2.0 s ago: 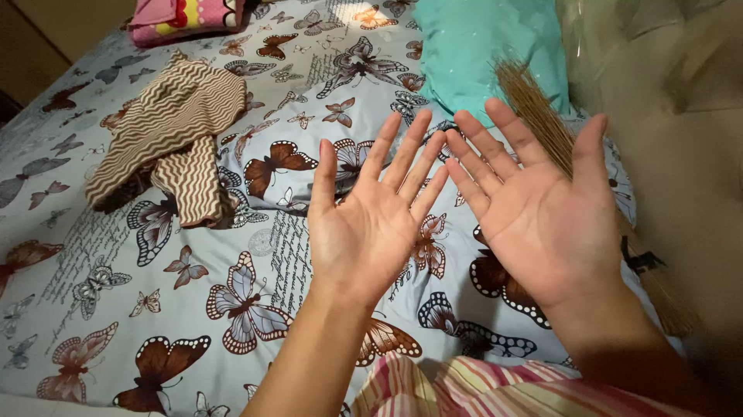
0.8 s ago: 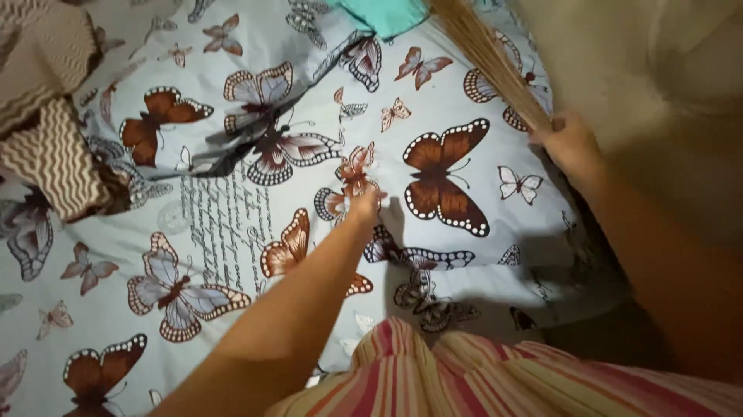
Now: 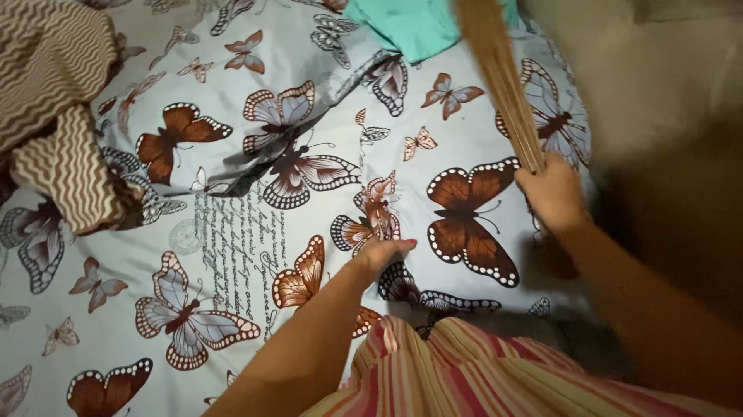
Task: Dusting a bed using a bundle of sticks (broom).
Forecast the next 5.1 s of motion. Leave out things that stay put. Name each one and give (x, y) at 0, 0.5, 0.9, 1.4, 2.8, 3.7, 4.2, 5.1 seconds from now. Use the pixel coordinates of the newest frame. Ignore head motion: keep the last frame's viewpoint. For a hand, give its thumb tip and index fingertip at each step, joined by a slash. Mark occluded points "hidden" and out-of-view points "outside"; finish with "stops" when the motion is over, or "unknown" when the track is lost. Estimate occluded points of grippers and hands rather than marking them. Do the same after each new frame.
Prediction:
stick broom: (514, 116) (527, 103) (429, 141) (385, 158) (322, 186) (312, 268) (258, 315) (318, 267)
butterfly-print pillow: (470, 203) (441, 200) (307, 226) (276, 273) (223, 324) (256, 316) (266, 294) (263, 308)
left hand: (413, 244)/(407, 250) (379, 175)/(383, 174) (190, 227)/(144, 245) (208, 255)/(214, 248) (234, 285)/(248, 297) (213, 300)/(227, 304) (213, 286)/(224, 294) (237, 314)/(248, 318)
right hand: (520, 173)/(533, 168) (527, 156)/(536, 143) (423, 201)/(434, 204) (384, 183)/(398, 173) (349, 213)/(364, 213) (307, 223)/(322, 209) (308, 321)/(329, 298) (356, 268)/(372, 254)

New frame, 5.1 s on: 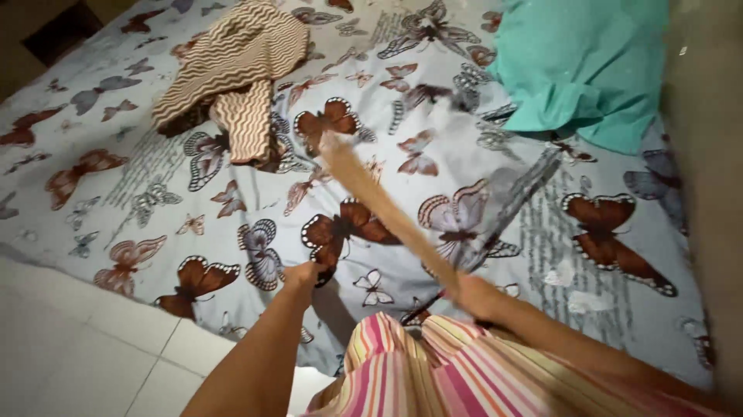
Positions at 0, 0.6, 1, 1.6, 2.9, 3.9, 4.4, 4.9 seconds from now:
stick broom: (416, 241) (470, 227) (551, 246) (548, 247) (524, 201) stops
butterfly-print pillow: (383, 237) (390, 241) (385, 232) (359, 206) (393, 229) (397, 205) (414, 216) (420, 215)
left hand: (321, 261)/(326, 269) (321, 265)/(327, 270) (307, 219)/(320, 215) (203, 226)/(221, 205) (323, 255)/(289, 250) (320, 207)/(312, 193) (393, 275)/(393, 264) (396, 281)/(389, 261)
right hand: (442, 259)/(457, 256) (489, 291)/(504, 294) (539, 288)/(564, 274) (519, 262)/(518, 273) (387, 223)/(385, 195) (328, 165)/(323, 191) (360, 172)/(362, 165) (370, 218)/(374, 211)

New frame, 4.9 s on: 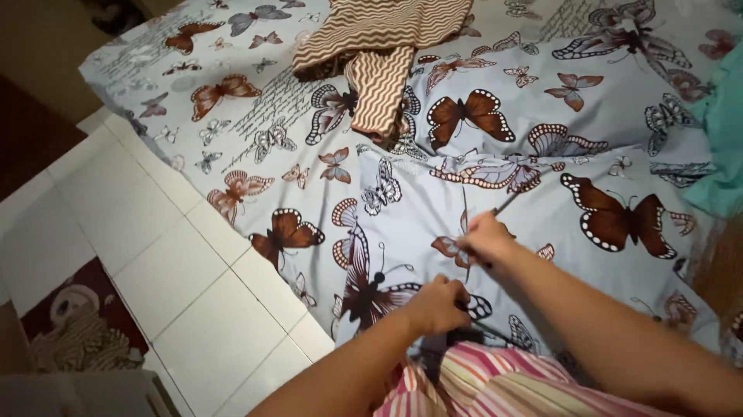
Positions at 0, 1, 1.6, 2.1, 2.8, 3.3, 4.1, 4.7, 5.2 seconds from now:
stick broom: (717, 261) (720, 195) (420, 221) (504, 232) (602, 261) (578, 246) (578, 246) (577, 265) (711, 304)
butterfly-print pillow: (511, 249) (491, 242) (490, 258) (490, 258) (490, 258) (490, 258) (473, 254) (476, 257) (486, 275)
left hand: (465, 321)/(464, 295) (358, 270)/(361, 273) (375, 259)/(353, 239) (437, 280)/(437, 255) (436, 248)/(420, 221) (426, 200)/(439, 189) (407, 174)/(409, 176) (418, 246)/(427, 243) (489, 330)/(494, 301)
right hand: (457, 240)/(463, 233) (658, 254)/(675, 251) (467, 304)/(482, 300) (527, 302)/(544, 305) (573, 308)/(605, 298) (425, 248)/(440, 240) (436, 256)/(433, 260) (553, 340)/(582, 337) (663, 342)/(666, 351)

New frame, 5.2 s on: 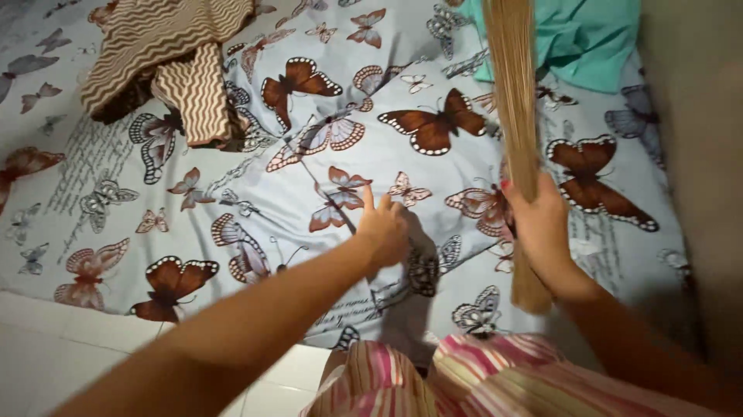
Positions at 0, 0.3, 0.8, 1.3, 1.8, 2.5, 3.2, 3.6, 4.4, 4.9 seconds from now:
stick broom: (519, 139) (497, 192) (464, 164) (406, 203) (376, 233) (325, 179) (448, 153) (452, 174) (476, 176) (466, 174)
butterfly-print pillow: (371, 203) (400, 202) stops
left hand: (399, 250)/(395, 225) (420, 250)/(401, 203) (370, 270)/(342, 230) (380, 269)/(355, 227) (317, 270)/(273, 276) (340, 256)/(300, 233) (395, 271)/(363, 225) (396, 270)/(366, 230) stops
right hand: (507, 185)/(514, 191) (504, 239)/(515, 246) (487, 230)/(501, 224) (445, 252)/(460, 246) (429, 283)/(438, 268) (408, 267)/(416, 248) (463, 236)/(468, 240) (458, 226)/(463, 238) (486, 226)/(495, 238) (478, 226)/(484, 239)

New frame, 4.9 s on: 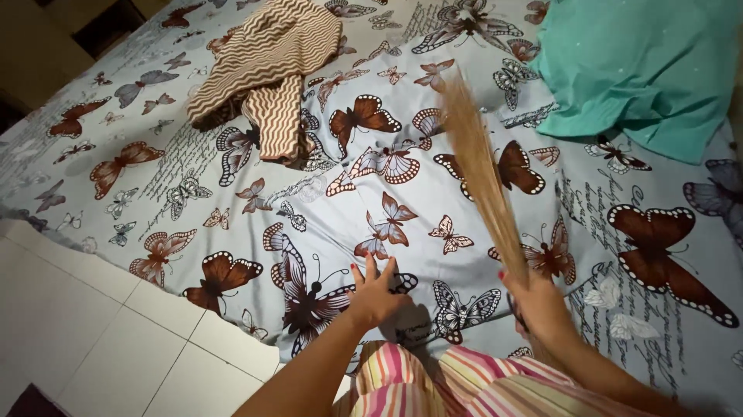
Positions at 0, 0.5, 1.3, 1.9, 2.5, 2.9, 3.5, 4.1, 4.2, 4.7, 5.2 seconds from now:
stick broom: (497, 220) (403, 206) (342, 256) (431, 249) (509, 216) (521, 240) (508, 207) (420, 241) (391, 229) (398, 263) (456, 223)
left hand: (412, 303)/(393, 259) (398, 288)/(365, 248) (358, 305)/(325, 277) (384, 303)/(366, 258) (377, 306)/(366, 258) (386, 297)/(366, 252) (393, 306)/(388, 258) (360, 267)/(349, 251) (341, 283)/(314, 258) (349, 303)/(341, 286) (350, 290)/(316, 262)
right hand: (504, 274)/(509, 289) (439, 285)/(447, 284) (407, 323)/(427, 315) (472, 313)/(487, 317) (519, 303)/(526, 313) (533, 305)/(537, 312) (522, 298)/(524, 304) (453, 309)/(471, 311) (440, 307)/(458, 302) (451, 318)/(469, 313) (486, 294)/(493, 300)

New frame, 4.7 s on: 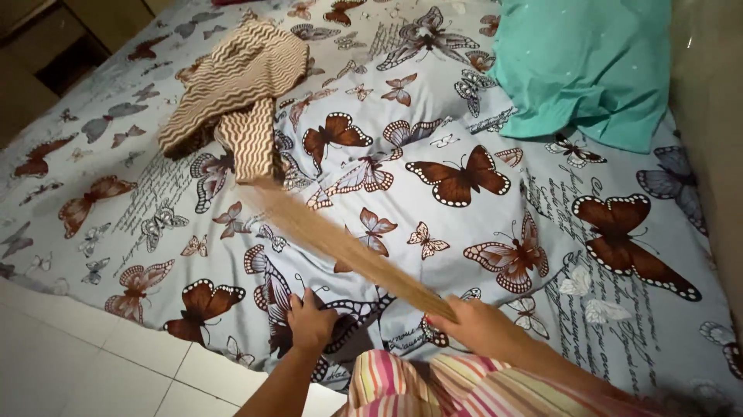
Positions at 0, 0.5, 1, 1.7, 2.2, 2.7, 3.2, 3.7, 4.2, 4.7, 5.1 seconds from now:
stick broom: (377, 270) (431, 226) (471, 198) (400, 238) (394, 259) (432, 199) (448, 214) (433, 247) (356, 215) (333, 269) (401, 266)
left hand: (334, 316)/(324, 300) (334, 303)/(297, 278) (386, 303)/(374, 256) (383, 304)/(374, 263) (381, 292)/(381, 282) (364, 267)/(359, 255) (348, 233)/(343, 221) (315, 245)/(316, 229) (307, 259)/(313, 239) (322, 272)/(299, 248) (336, 295)/(313, 249)
right hand: (433, 319)/(450, 313) (464, 292)/(472, 297) (487, 280)/(488, 292) (453, 299)/(463, 303) (449, 314)/(470, 320) (464, 275)/(477, 281) (452, 270)/(463, 291) (414, 292)/(411, 324) (353, 286)/(369, 290) (361, 322)/(382, 320) (435, 333)/(455, 335)

